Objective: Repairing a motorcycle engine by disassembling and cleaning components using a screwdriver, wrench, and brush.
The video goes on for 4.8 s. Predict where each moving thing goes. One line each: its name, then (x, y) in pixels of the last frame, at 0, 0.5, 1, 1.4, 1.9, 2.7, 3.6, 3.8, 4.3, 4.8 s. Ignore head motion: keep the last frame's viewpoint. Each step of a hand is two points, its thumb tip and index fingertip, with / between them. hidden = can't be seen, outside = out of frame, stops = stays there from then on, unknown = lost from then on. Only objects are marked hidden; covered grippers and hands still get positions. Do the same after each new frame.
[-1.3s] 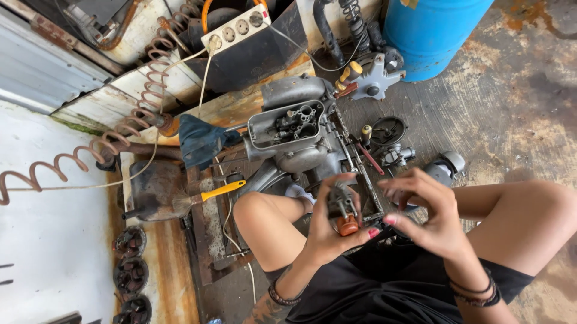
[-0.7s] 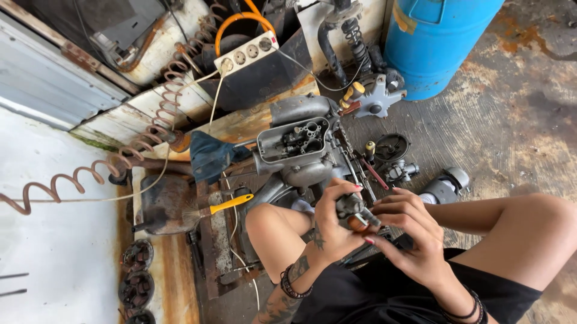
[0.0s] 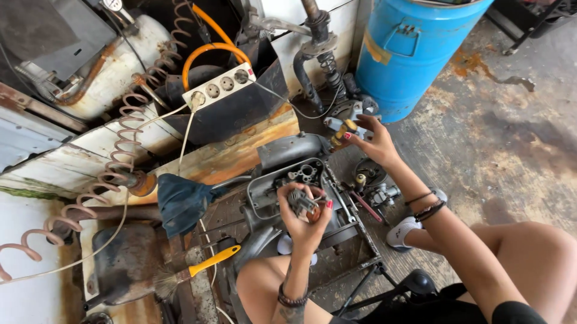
small metal carburetor part with orange float: (302, 202) (303, 207) (345, 226) (347, 231) (341, 228) (345, 226) (354, 229) stops
yellow and black screwdriver: (341, 136) (386, 110) (422, 216) (397, 229) (374, 229) (372, 228) (392, 207) (392, 204) (382, 210) (390, 199)
left hand: (329, 201)/(301, 188) (326, 208)/(303, 192) (355, 219)/(349, 201) (359, 229)/(357, 208) (353, 226)/(352, 206) (358, 227)/(355, 208) (366, 233)/(367, 213) stops
right hand: (346, 133)/(359, 116) (408, 98)/(411, 88) (520, 221)/(508, 231) (491, 245)/(484, 251) (476, 245)/(459, 235) (449, 223)/(425, 227) (460, 224)/(446, 188) (464, 201)/(443, 185) (414, 231)/(419, 188) (428, 209)/(428, 173)

